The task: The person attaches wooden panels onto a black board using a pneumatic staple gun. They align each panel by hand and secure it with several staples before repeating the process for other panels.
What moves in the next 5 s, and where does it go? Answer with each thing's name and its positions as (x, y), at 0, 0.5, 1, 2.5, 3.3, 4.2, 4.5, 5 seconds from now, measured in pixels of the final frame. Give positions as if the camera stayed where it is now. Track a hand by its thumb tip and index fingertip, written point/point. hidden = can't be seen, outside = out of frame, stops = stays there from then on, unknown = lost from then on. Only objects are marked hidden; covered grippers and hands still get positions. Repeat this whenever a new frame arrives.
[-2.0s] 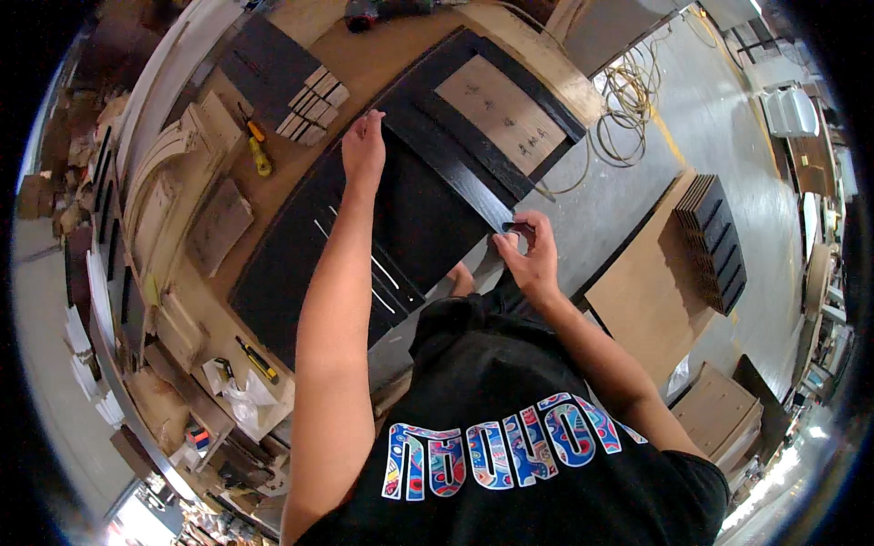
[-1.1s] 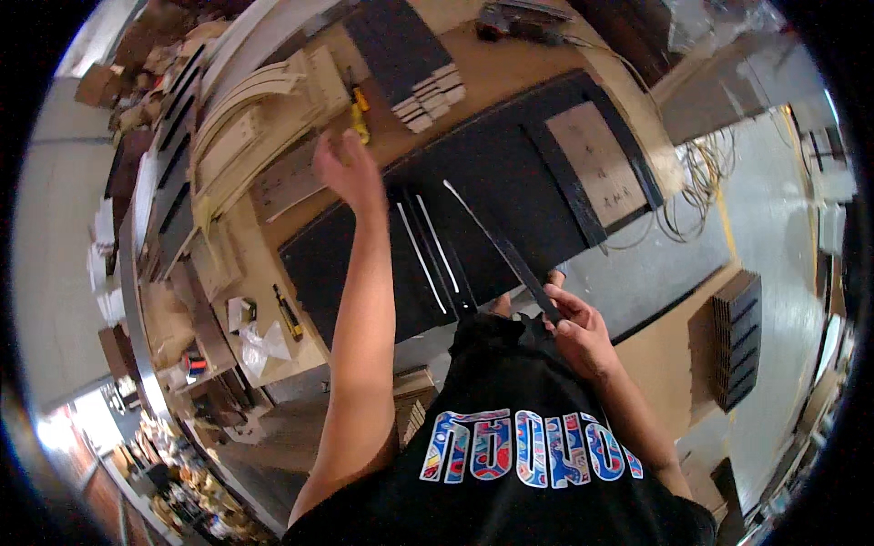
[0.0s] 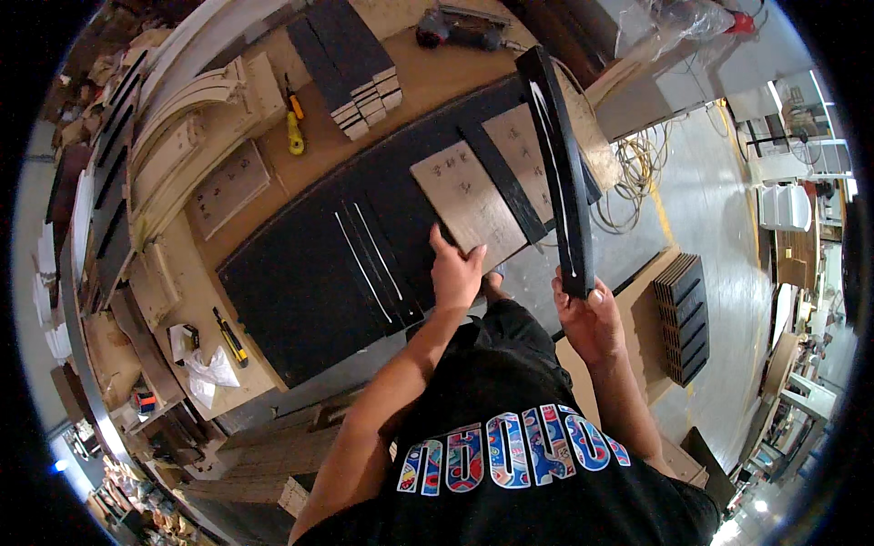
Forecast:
black wooden strip: (564, 167) (472, 218) (417, 236) (423, 224) (419, 218) (425, 221) stops
black wooden strip: (381, 255) (381, 255) (381, 255) (385, 264) (293, 296) (300, 308) stops
black wooden strip: (361, 268) (361, 268) (361, 268) (366, 281) (276, 307) (287, 323) stops
left hand: (483, 246)/(433, 224) (410, 170)/(405, 179) (322, 132)/(337, 150) (382, 165)/(360, 149) (314, 302)/(255, 303) (478, 287)/(448, 247) (471, 285)/(444, 248) (471, 286)/(443, 249)
right hand: (598, 289)/(566, 265) (511, 317)/(502, 290) (474, 310)/(457, 284) (464, 297)/(473, 263) (488, 269)/(490, 242) (496, 247)/(466, 224) (429, 201)/(404, 183) (429, 197)/(409, 177)

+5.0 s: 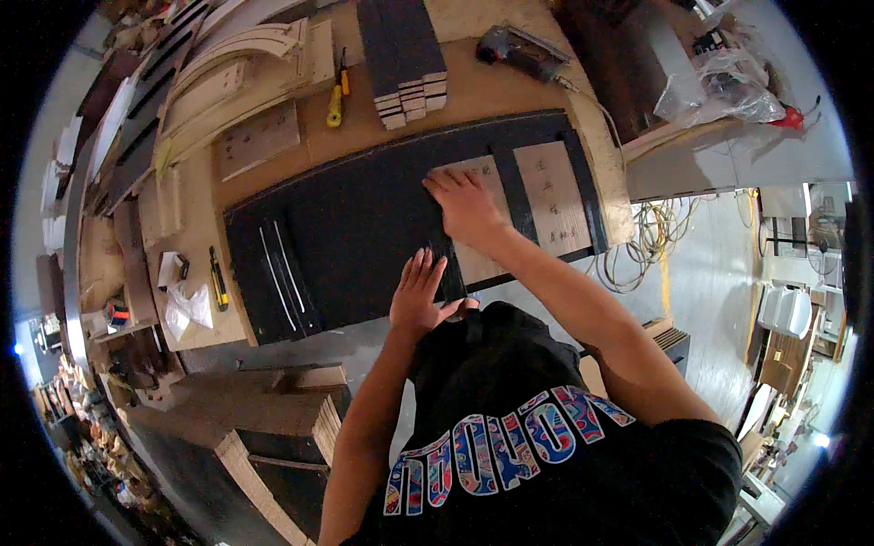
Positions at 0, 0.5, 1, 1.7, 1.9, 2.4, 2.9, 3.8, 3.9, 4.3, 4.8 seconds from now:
gray pneumatic staple gun: (519, 53) (519, 53) (619, 134) (534, 349) (517, 338) (494, 309) (494, 309) (482, 309) (482, 308) (481, 309) (517, 306)
left hand: (459, 300)/(443, 257) (453, 309)/(438, 265) (451, 296)/(441, 252) (461, 275)/(451, 236) (461, 274)/(450, 234) (469, 275)/(456, 235) (467, 274)/(456, 237) (468, 278)/(458, 237) (468, 278)/(458, 237) (467, 279)/(458, 239) (440, 252)/(430, 219)
right hand: (444, 205)/(430, 180) (529, 75)/(531, 52) (614, 137)/(627, 100) (536, 358)/(542, 357) (518, 348)/(519, 333) (499, 319)/(496, 303) (500, 321)/(498, 303) (491, 325)/(488, 305) (491, 325)/(488, 304) (490, 328)/(490, 310) (517, 326)/(519, 320)

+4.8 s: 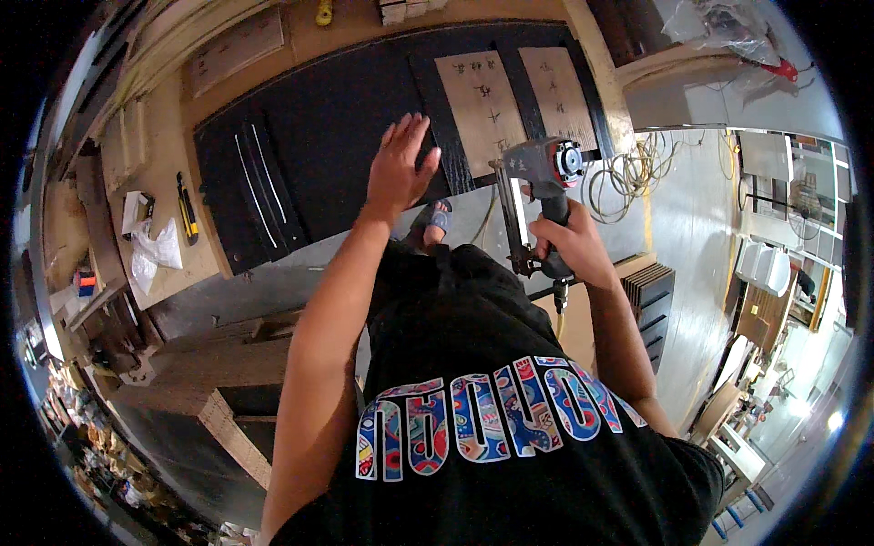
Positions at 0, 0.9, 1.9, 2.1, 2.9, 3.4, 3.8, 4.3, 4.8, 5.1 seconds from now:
gray pneumatic staple gun: (541, 195) (508, 166) (497, 162) (493, 161) (498, 105) (498, 109) (488, 112) (482, 115) (488, 108) (485, 78)
left hand: (441, 151)/(429, 118) (437, 111)/(429, 83) (440, 111)/(432, 83) (441, 112)/(434, 83) (444, 116)/(435, 88) (443, 117)/(436, 89) (443, 118)/(423, 82) (448, 123)/(423, 80) (452, 121)/(423, 78) (456, 110)/(447, 80)
right hand: (535, 224)/(535, 219) (499, 189)/(496, 177) (492, 188)/(496, 186) (487, 189)/(491, 184) (495, 129)/(495, 136) (492, 136)/(488, 127) (489, 138)/(489, 143) (480, 143)/(474, 131) (488, 134)/(489, 140) (480, 99)/(486, 108)

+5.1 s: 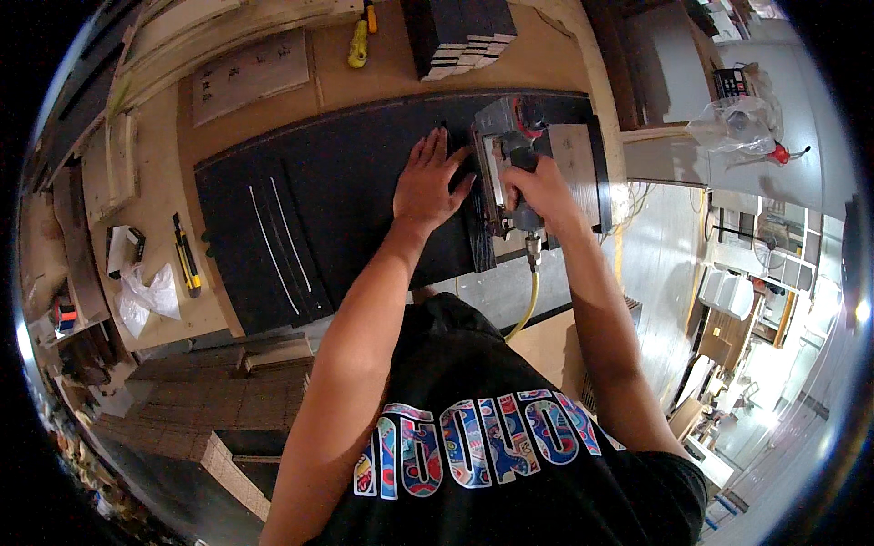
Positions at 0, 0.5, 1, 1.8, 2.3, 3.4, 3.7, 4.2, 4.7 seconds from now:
gray pneumatic staple gun: (511, 153) (508, 145) (508, 146) (497, 145) (495, 145) (647, 138) (648, 154) (699, 193) (709, 209)
right hand: (504, 175)/(507, 183) (502, 168)/(493, 153) (503, 169)/(495, 156) (496, 171)/(486, 155) (495, 171)/(485, 158) (632, 157)/(632, 154) (608, 162)/(611, 174) (595, 186)/(600, 203) (618, 203)/(609, 203)

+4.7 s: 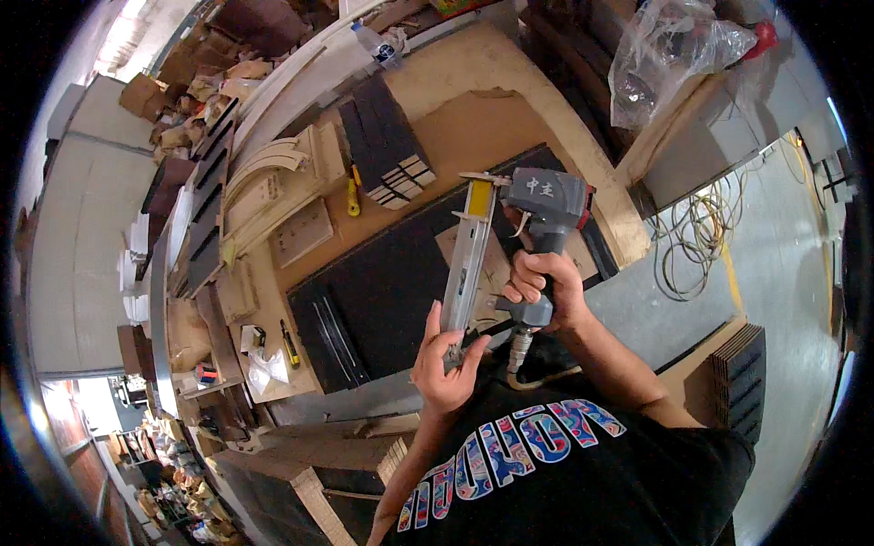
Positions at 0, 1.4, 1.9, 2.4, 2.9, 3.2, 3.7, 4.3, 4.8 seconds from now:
black wooden strip: (343, 336) (343, 336) (343, 336) (343, 336) (343, 336) (343, 336) (341, 337) (363, 323) (388, 316)
tan spacer panel with writing: (302, 232) (302, 232) (302, 232) (304, 235) (336, 266) (425, 293) (419, 297) stops
gray pneumatic staple gun: (526, 235) (513, 118) (488, 99) (455, 117) stops
left hand: (487, 341)/(457, 333) (475, 356)/(449, 336) (415, 387)/(394, 379) (289, 254)/(280, 256) (330, 255)/(326, 243) (420, 267)/(416, 245) (357, 269)/(348, 263) (360, 253)/(356, 254) (379, 254)/(378, 254)
right hand: (533, 257)/(533, 259) (542, 133)/(533, 104) (495, 114)/(483, 95) (348, 236)/(345, 213) (377, 316)/(393, 277) (436, 352)/(467, 325) (416, 400)/(416, 397) (419, 376)/(422, 371) (426, 368)/(444, 356)

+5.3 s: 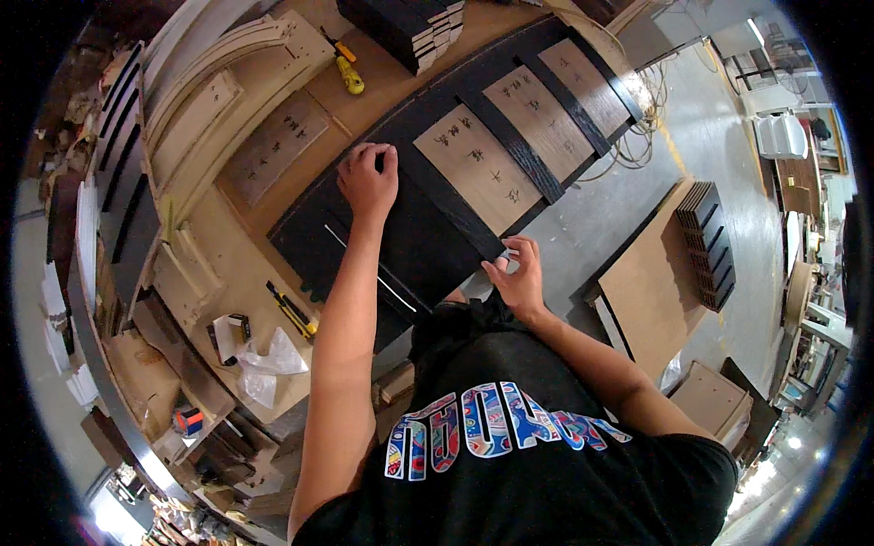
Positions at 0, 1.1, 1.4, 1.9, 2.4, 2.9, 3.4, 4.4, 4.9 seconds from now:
gray pneumatic staple gun: outside outside outside outside (657, 178) (630, 227) (567, 245) (542, 264) (538, 261)
left hand: (393, 152)/(385, 149) (489, 260)/(457, 226) (486, 272)/(455, 236) (487, 262)/(454, 226) (457, 210)/(411, 197) (448, 202)/(404, 185) (486, 244)/(469, 222) stops
right hand: (488, 263)/(507, 242) (538, 76)/(537, 53) (482, 9)/outside outside (647, 185)/(647, 152) (619, 233)/(618, 201) (567, 244)/(570, 231) (548, 254)/(559, 257) (545, 252)/(554, 251)

